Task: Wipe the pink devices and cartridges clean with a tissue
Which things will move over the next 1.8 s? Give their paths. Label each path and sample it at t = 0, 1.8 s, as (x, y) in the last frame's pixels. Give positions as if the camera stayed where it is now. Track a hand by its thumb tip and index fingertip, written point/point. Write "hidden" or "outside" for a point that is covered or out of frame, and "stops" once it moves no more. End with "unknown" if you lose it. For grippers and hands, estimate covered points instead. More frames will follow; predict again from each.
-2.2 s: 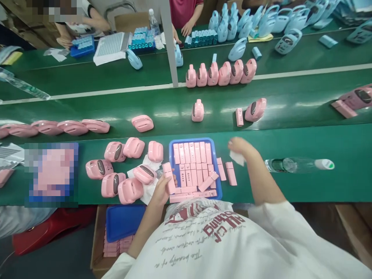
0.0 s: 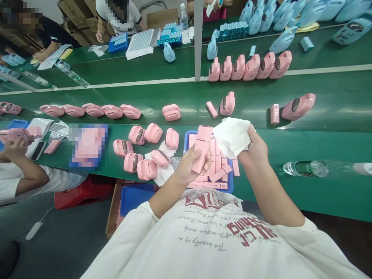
white tissue: (232, 136) (220, 144)
pink cartridge: (201, 149) (210, 154)
right hand: (250, 124)/(237, 121) (219, 158)/(207, 153)

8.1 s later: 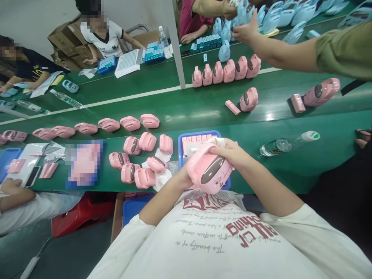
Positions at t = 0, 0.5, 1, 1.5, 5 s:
white tissue: (219, 143) (212, 137) (205, 134) (210, 154) (208, 122)
pink device with handle: (210, 168) (207, 156) (192, 145) (196, 142) (200, 110)
pink device with handle: (150, 121) (150, 121) (150, 121) (150, 121) (167, 124)
pink cartridge: hidden hidden (234, 153) (234, 153) (206, 109)
left hand: (205, 152)/(213, 155) (214, 170)/(198, 147) (201, 156)/(190, 144) (185, 150)/(192, 143) (169, 130)/(177, 129)
right hand: (209, 147)/(208, 148) (212, 139)/(202, 137) (209, 159)/(200, 146) (221, 147)/(203, 142) (208, 113)/(210, 115)

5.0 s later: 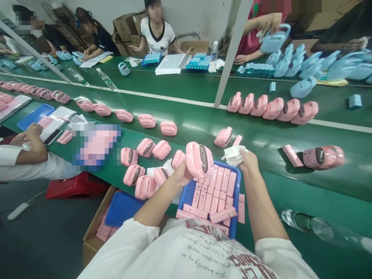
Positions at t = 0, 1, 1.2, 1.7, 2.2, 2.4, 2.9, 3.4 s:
white tissue: (233, 155) (218, 198) (218, 195) (236, 209) (228, 213) (230, 218) (234, 200) (230, 181)
pink device with handle: (199, 160) (209, 205) (210, 203) (217, 216) (240, 207) (239, 211) (211, 181) (220, 212)
pink cartridge: (237, 141) (259, 182) stops
left hand: (193, 155)/(201, 154) (210, 178)/(219, 178) unknown
right hand: (237, 146)/(238, 148) (216, 226)/(203, 205) (213, 228)/(202, 208) (234, 198)/(224, 180) (245, 182)/(229, 184) (239, 182)/(221, 180) (243, 195)/(239, 189) (223, 209)/(216, 185)

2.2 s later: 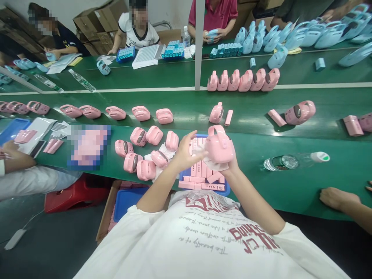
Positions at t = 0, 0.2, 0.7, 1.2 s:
white tissue: (216, 164) (219, 168) (220, 155) (211, 133)
pink device with handle: (220, 146) (218, 146) (195, 135) (202, 148)
left hand: (207, 155)/(200, 135) (221, 165)/(215, 137) (204, 146)/(188, 132) (202, 144)/(206, 136)
right hand: (225, 135)/(214, 142) (221, 137)/(207, 142) (227, 148)/(223, 146) (209, 156)/(202, 140)

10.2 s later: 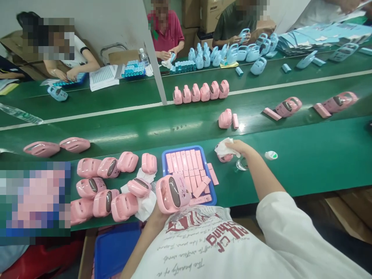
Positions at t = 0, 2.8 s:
white tissue: (226, 147) (186, 143)
pink device with handle: (224, 153) (187, 122)
right hand: (224, 145)/(223, 147) (189, 144)/(185, 142)

